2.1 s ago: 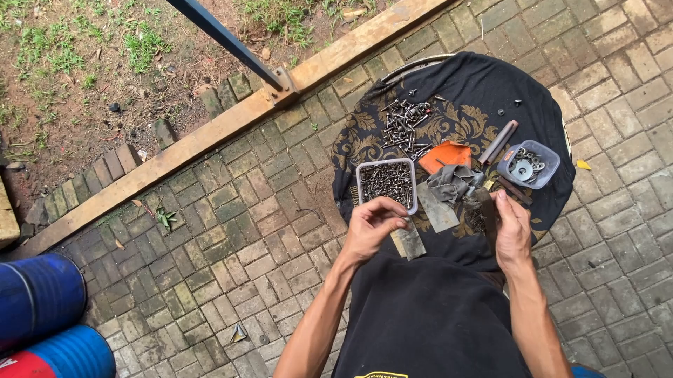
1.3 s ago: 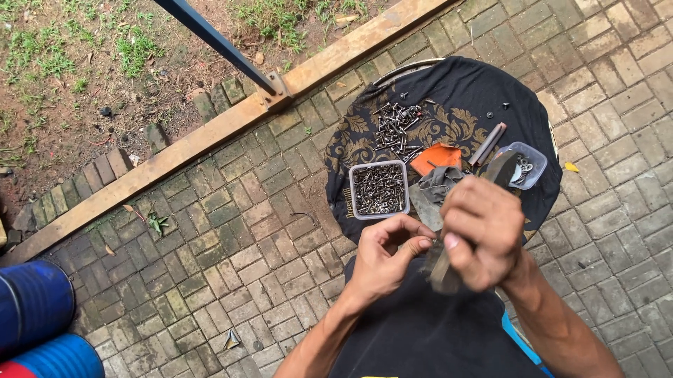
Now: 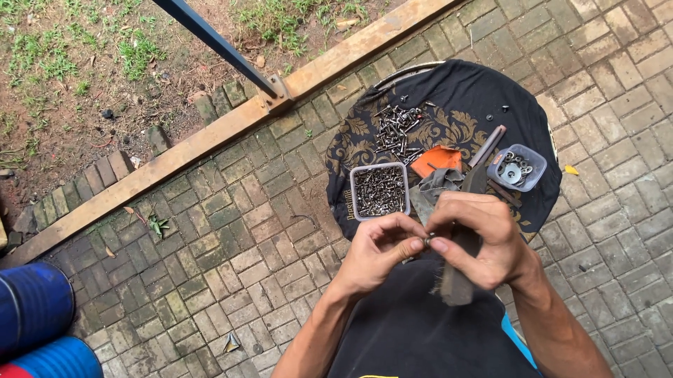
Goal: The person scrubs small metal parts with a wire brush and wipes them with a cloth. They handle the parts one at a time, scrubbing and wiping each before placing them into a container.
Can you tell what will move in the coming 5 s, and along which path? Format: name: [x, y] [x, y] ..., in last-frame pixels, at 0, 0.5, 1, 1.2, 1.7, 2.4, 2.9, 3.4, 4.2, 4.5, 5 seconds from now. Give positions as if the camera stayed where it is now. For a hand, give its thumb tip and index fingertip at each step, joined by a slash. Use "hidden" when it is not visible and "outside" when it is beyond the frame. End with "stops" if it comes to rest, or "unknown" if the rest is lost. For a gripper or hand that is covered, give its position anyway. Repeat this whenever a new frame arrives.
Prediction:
wooden-handled wire brush: [465, 237] [470, 233] [472, 217] [454, 244] [475, 212] [461, 240] [490, 218] [509, 207] [488, 239] [484, 247] [482, 239]
small metal bolt: [426, 242] [436, 244] [433, 247] [420, 238] [437, 234] [432, 236] [446, 234] [450, 235] [443, 239] [439, 243] [435, 247]
left hand: [425, 240]/[425, 235] [432, 240]/[432, 245] [429, 240]/[430, 244] [421, 229]/[423, 231] [433, 231]/[434, 231] [432, 231]/[433, 230] [443, 230]/[444, 230] [451, 231]/[449, 233] [452, 236]/[446, 239] [449, 243]/[440, 246] [434, 243]/[433, 250]
right hand: [431, 238]/[423, 234] [444, 228]/[453, 237] [448, 211]/[456, 225] [426, 249]/[437, 256] [458, 202]/[467, 213] [436, 239]/[444, 245] [467, 206]/[475, 220] [485, 197]/[490, 212] [454, 247]/[468, 254] [451, 256]/[464, 263] [464, 239]/[472, 250]

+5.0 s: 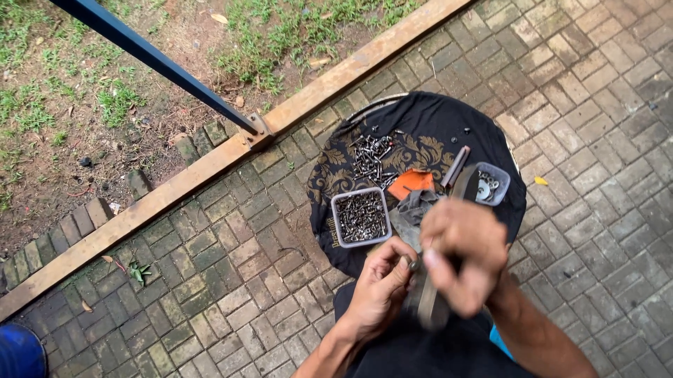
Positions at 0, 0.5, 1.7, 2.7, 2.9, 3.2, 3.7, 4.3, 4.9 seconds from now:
wooden-handled wire brush: [445, 251] [448, 237] [442, 228] [442, 234] [442, 233] [445, 233] [445, 266] [441, 271] [438, 272]
small metal bolt: [411, 264] [407, 260] [415, 258] [417, 262] [420, 275] [422, 275] [420, 275] [411, 263] [407, 261]
left hand: [409, 260]/[410, 267] [403, 258]/[403, 263] [408, 257]/[410, 260] [416, 260]/[414, 270] [420, 271]/[414, 282] [421, 271]/[419, 282] [424, 271]/[419, 277] [413, 262]/[410, 265] [412, 258]/[409, 265]
right hand: [429, 252]/[438, 262] [428, 230]/[437, 241] [418, 229]/[432, 236] [420, 238]/[434, 244] [417, 238]/[433, 244] [423, 234]/[431, 241] [421, 278]/[431, 284] [418, 282]/[427, 287] [416, 286]/[421, 292]

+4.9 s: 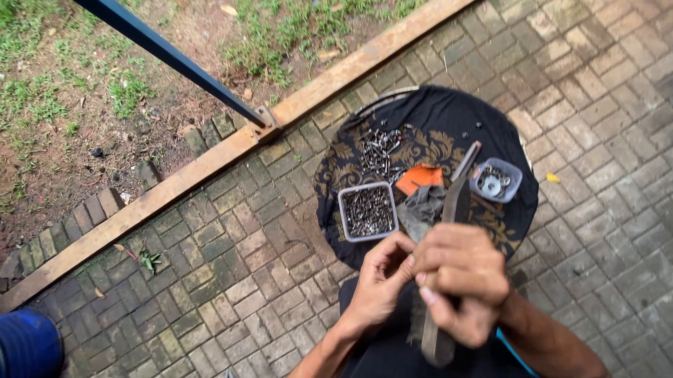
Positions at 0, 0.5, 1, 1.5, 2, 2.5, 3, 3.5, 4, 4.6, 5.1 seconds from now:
wooden-handled wire brush: [446, 273] [465, 241] [455, 283] [473, 256] [448, 303] [431, 283] [441, 240] [429, 255] [435, 251] [460, 267] [479, 250]
small metal bolt: [414, 259] [422, 259] [422, 270] [433, 288] [420, 298] [409, 291] [414, 271] [408, 259] [413, 256] [425, 275] [434, 279]
left hand: [419, 256]/[416, 263] [414, 259]/[415, 264] [419, 265]/[422, 267] [426, 280]/[427, 283] [414, 293]/[416, 296] [404, 285]/[405, 292] [409, 266]/[410, 271] [411, 257]/[410, 257] [407, 255]/[409, 258] [422, 271]/[423, 275] [434, 275]/[433, 280]
right hand: [423, 286]/[428, 293] [441, 239]/[456, 248] [432, 292]/[439, 293] [448, 252]/[460, 265] [422, 318]/[430, 318] [406, 289]/[417, 295] [418, 235]/[431, 243] [405, 256]/[417, 262] [416, 249]/[426, 258] [439, 264]/[451, 274] [457, 247]/[470, 256]

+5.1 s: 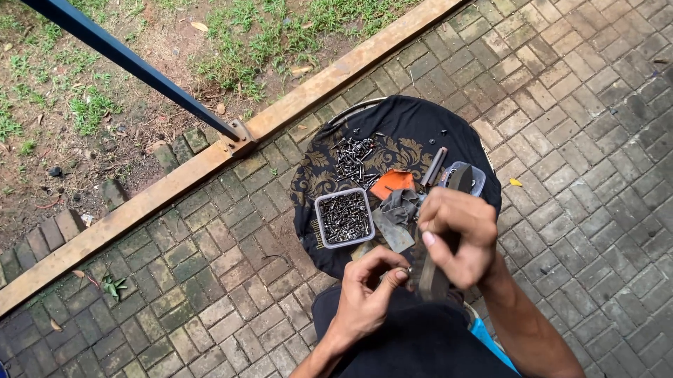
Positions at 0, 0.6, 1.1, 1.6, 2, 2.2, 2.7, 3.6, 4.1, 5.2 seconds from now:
wooden-handled wire brush: [445, 235] [440, 235] [438, 241] [420, 264] [421, 243] [422, 246] [411, 267] [421, 273] stops
small metal bolt: [408, 271] [406, 266] [408, 270] [395, 267] [399, 264] [400, 271] [379, 263] [385, 256] [346, 222] [352, 241]
grey cloth rag: [401, 206] [401, 206] [401, 206] [401, 206] [401, 206] [401, 206] [401, 206] [401, 206] [400, 204] [356, 221]
left hand: [408, 266]/[407, 272] [404, 263]/[405, 268] [410, 268]/[408, 270] [396, 261]/[395, 266] [390, 262]/[394, 263] [393, 266]/[397, 268] [386, 256]/[390, 261] [385, 254]/[386, 254] [347, 224]/[344, 220] [356, 239]/[358, 249]
right hand: [425, 233]/[438, 241] [425, 230]/[437, 242] [420, 237]/[428, 250] [396, 271]/[406, 275] [400, 240]/[410, 248] [401, 248]/[412, 253] [375, 262]/[389, 250] [402, 212]/[407, 228] [400, 217]/[411, 199] [357, 240]/[361, 236]

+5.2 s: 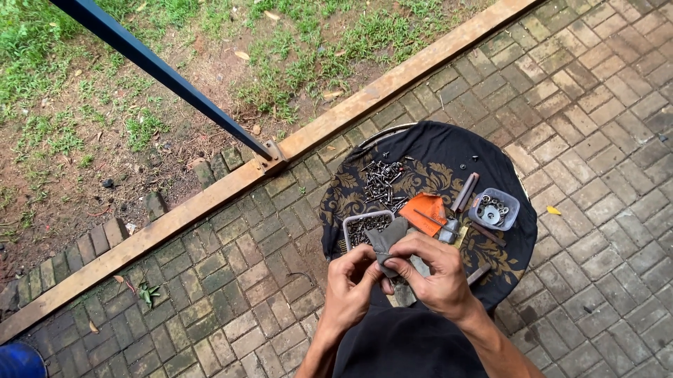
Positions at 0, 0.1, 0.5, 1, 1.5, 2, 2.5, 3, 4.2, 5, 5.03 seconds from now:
wooden-handled wire brush: [463, 283] [463, 283] [463, 283] [463, 283] [463, 283] [463, 283] [463, 283] [460, 287] [484, 273] stops
small metal bolt: [381, 261] [382, 263] [402, 266] [427, 271] [427, 291] [438, 298] [417, 264] [412, 281] [444, 268] [475, 266] [475, 267]
grey cloth rag: [389, 243] [392, 255] [428, 284] [447, 253] [439, 281] [458, 294] [445, 250] [437, 239] [467, 243] [515, 288] [509, 292]
left hand: [385, 259]/[387, 269] [389, 263]/[390, 273] [406, 267]/[407, 276] [421, 267]/[414, 269] [418, 288]/[421, 291] [431, 297]/[436, 301] [411, 267]/[419, 266] [415, 283]/[412, 278] [441, 270]/[439, 268] [477, 273]/[471, 268] [476, 271]/[470, 267]
right hand: [386, 261]/[390, 256] [389, 263]/[392, 259] [414, 266]/[414, 261] [435, 268]/[432, 263] [429, 287]/[434, 285] [441, 295]/[446, 293] [459, 254]/[456, 233] [460, 294]/[449, 272] [463, 243]/[469, 239] [474, 270]/[454, 245] [469, 268]/[450, 247]

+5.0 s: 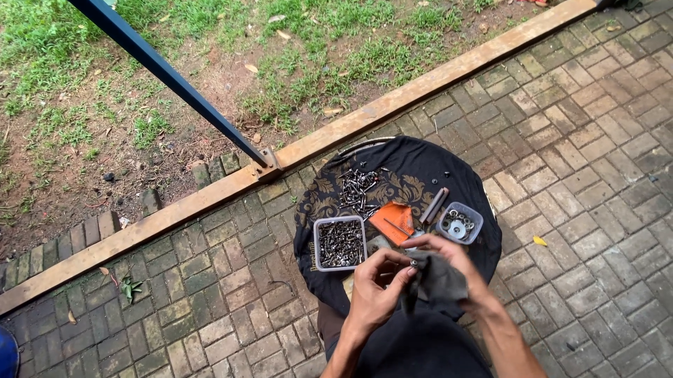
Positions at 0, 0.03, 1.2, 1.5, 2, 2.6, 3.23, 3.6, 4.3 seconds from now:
grey cloth rag: [435, 278] [433, 285] [435, 268] [438, 272] [434, 264] [438, 267] [443, 272] [448, 266] [431, 261]
left hand: [414, 270]/[410, 265] [413, 268]/[409, 264] [405, 272]/[406, 279] [407, 271]/[408, 285] [402, 268]/[402, 271] [404, 264]/[405, 265] [416, 271]/[411, 290] [412, 269]/[413, 281] [414, 265]/[408, 268]
right hand: [414, 268]/[403, 247] [412, 268]/[401, 249] [414, 275]/[415, 266] [417, 276]/[412, 262] [416, 269]/[424, 270] [419, 269]/[419, 265] [418, 279]/[420, 275] [425, 279]/[424, 264] [418, 260]/[418, 258]

